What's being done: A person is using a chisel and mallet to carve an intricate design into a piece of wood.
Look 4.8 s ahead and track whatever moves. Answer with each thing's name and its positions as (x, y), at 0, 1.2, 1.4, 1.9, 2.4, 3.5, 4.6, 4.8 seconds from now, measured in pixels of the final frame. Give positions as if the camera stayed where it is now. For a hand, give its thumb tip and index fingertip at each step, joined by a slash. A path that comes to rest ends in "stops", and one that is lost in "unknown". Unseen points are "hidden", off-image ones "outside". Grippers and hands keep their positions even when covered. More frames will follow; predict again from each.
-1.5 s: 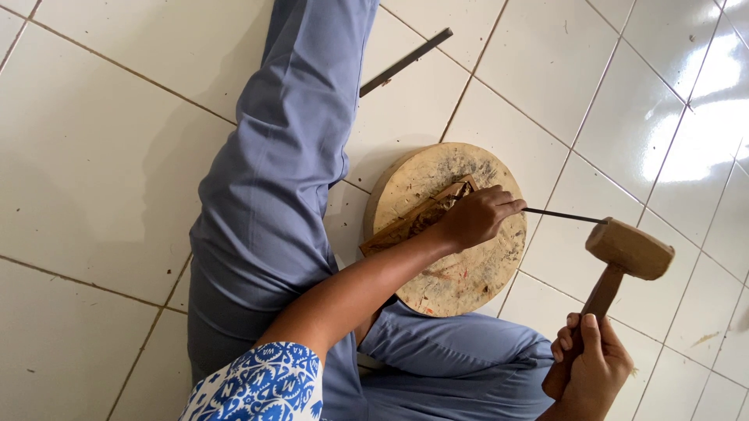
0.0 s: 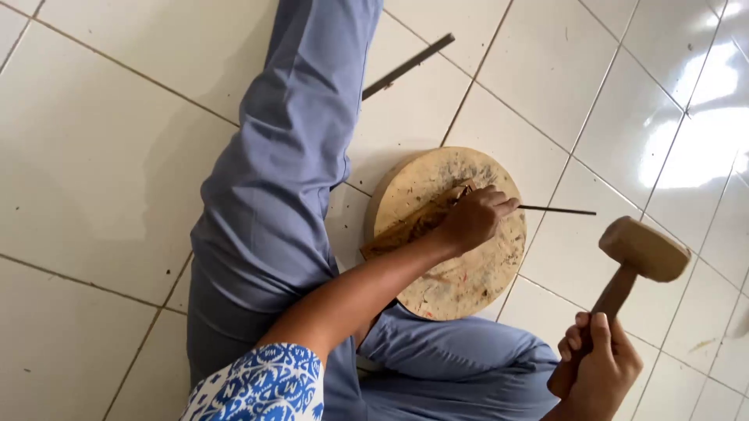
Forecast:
wooden mallet: (624, 278) (616, 292) (633, 281) (610, 273) (607, 288) (610, 281) (597, 288) (595, 290)
thin metal carving chisel: (525, 207) (527, 214) (526, 211) (524, 211) (526, 214) (525, 208) (526, 220) (530, 228)
left hand: (491, 206)/(516, 198) (507, 216)/(523, 205) (505, 213)/(519, 201) (493, 211)/(515, 202) (502, 211)/(520, 203) (497, 207)/(517, 200) (519, 220)/(518, 210) (525, 227)/(518, 219)
right hand: (599, 315)/(583, 333) (589, 326)/(575, 345) (602, 318)/(585, 335) (586, 310)/(570, 324) (585, 322)/(571, 337) (585, 318)/(573, 336) (574, 323)/(562, 340) (572, 324)/(559, 338)

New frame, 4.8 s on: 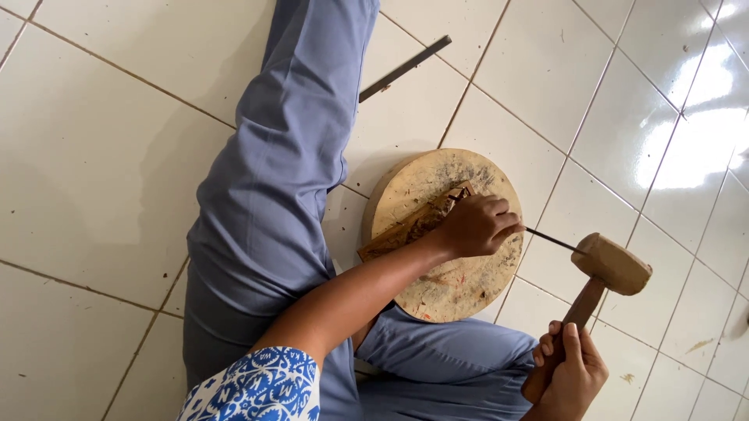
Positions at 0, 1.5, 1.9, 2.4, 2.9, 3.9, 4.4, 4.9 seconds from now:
wooden mallet: (592, 291) (610, 303) (621, 307) (605, 308) (606, 304) (604, 306) (603, 302) (604, 299)
right hand: (570, 325)/(557, 340) (582, 341)/(562, 349) (590, 346)/(569, 358) (582, 348)/(562, 362) (583, 343)/(566, 355) (582, 342)/(562, 353) (583, 342)/(561, 353) (584, 339)/(566, 348)

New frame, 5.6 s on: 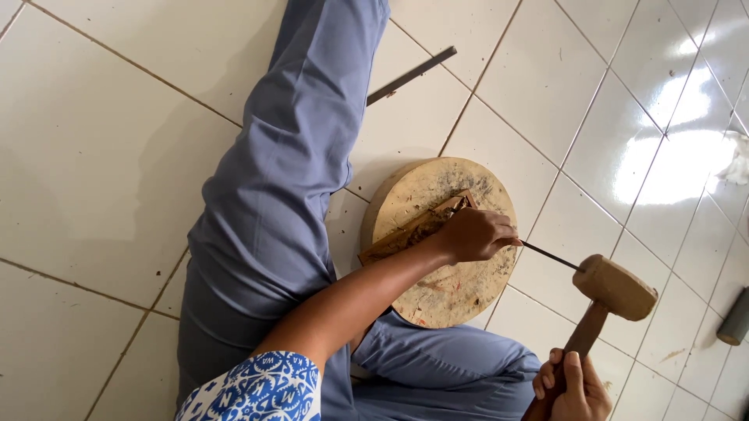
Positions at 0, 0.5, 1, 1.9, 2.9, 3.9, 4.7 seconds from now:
left hand: (518, 245)/(516, 235) (519, 244)/(510, 239) (517, 240)/(512, 234) (509, 232)/(512, 225) (519, 244)/(513, 237) (519, 243)/(513, 238) (510, 231)/(517, 222)

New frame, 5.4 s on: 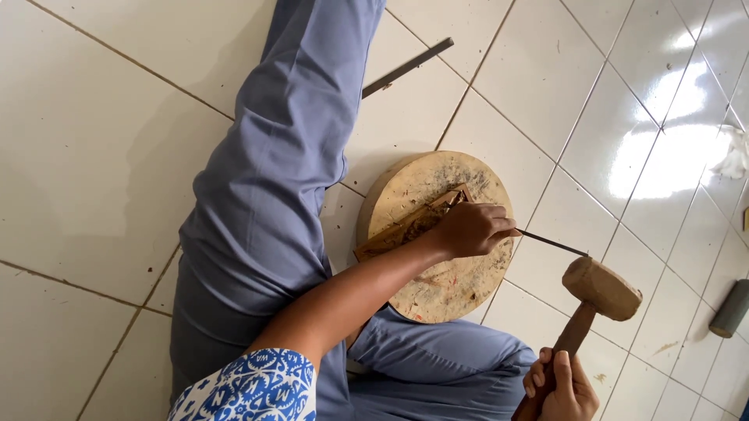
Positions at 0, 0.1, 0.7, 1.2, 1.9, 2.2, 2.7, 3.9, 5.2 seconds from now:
wooden mallet: (583, 317) (583, 316) (584, 320) (589, 320) (610, 309) (608, 310) (601, 310) (585, 322) (597, 315)
left hand: (516, 235)/(513, 225) (517, 233)/(513, 224) (514, 240)/(505, 231) (516, 238)/(512, 229) (519, 238)/(513, 233) (517, 237)/(512, 231) (517, 234)/(506, 231) (515, 243)/(505, 239) (518, 240)/(512, 233)
right hand: (563, 352)/(544, 360) (563, 352)/(546, 362) (563, 357)/(547, 363) (568, 357)/(549, 365) (580, 347)/(559, 356) (579, 349)/(557, 361) (577, 349)/(557, 359) (564, 362)/(546, 370) (573, 354)/(552, 365)

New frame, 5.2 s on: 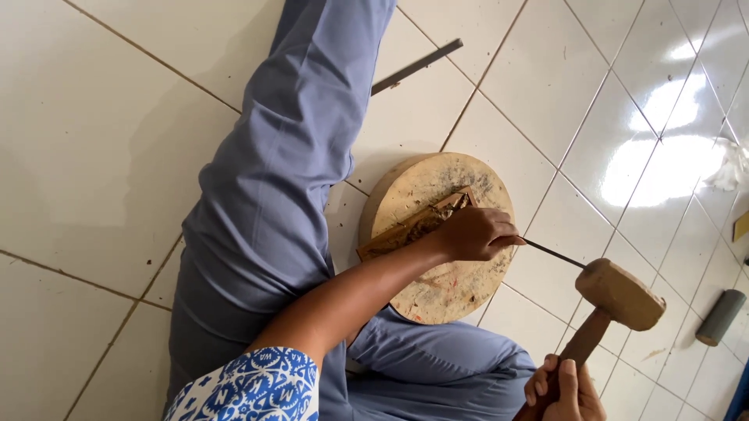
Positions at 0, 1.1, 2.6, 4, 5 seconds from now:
wooden mallet: (597, 322) (604, 320) (590, 322) (576, 328) (579, 343)
thin metal carving chisel: (527, 241) (525, 238) (520, 248) (519, 230) (511, 257)
left hand: (522, 245)/(515, 238) (521, 241)/(513, 234) (515, 249)/(509, 242) (517, 233)/(510, 224) (516, 264)/(491, 249)
right hand: (571, 359)/(550, 370) (576, 360)/(559, 367) (569, 360)/(553, 360) (556, 366)/(539, 368) (555, 381)/(541, 377)

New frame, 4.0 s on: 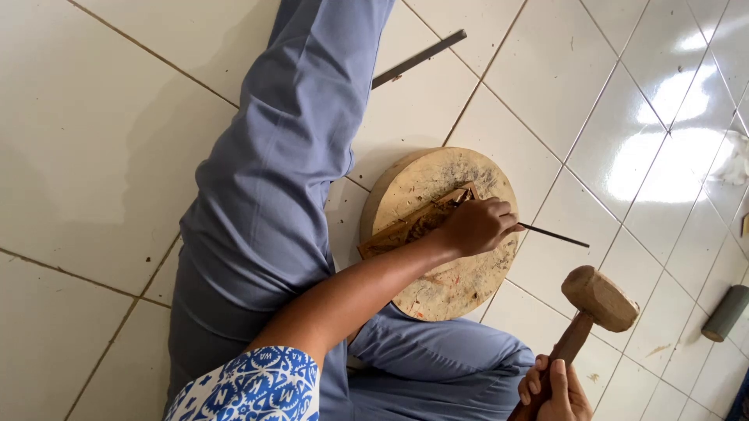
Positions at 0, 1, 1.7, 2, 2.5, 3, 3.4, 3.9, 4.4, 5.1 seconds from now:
wooden mallet: (580, 325) (584, 341) (552, 369) (531, 357) (522, 354) (525, 357) (536, 366) (534, 364) (520, 358) (520, 357)
thin metal carving chisel: (523, 226) (515, 254) (504, 271) (505, 271) (493, 266) (500, 272) (504, 277) (503, 272) (496, 279) (493, 276)
left hand: (521, 229)/(513, 220) (520, 260)/(494, 245) (504, 273)/(493, 254) (503, 270)/(479, 256) (491, 265)/(466, 253) (500, 275)/(471, 258) (503, 276)/(471, 258) (503, 273)/(470, 254) (495, 280)/(466, 260) (491, 277)/(467, 258)
right hand: (560, 364)/(543, 365) (558, 378)/(544, 374) (519, 392)/(502, 394) (503, 384)/(490, 384) (500, 386)/(485, 386) (500, 389)/(486, 385) (504, 398)/(491, 395) (502, 395)/(485, 395) (496, 390)/(482, 385) (494, 391)/(481, 387)

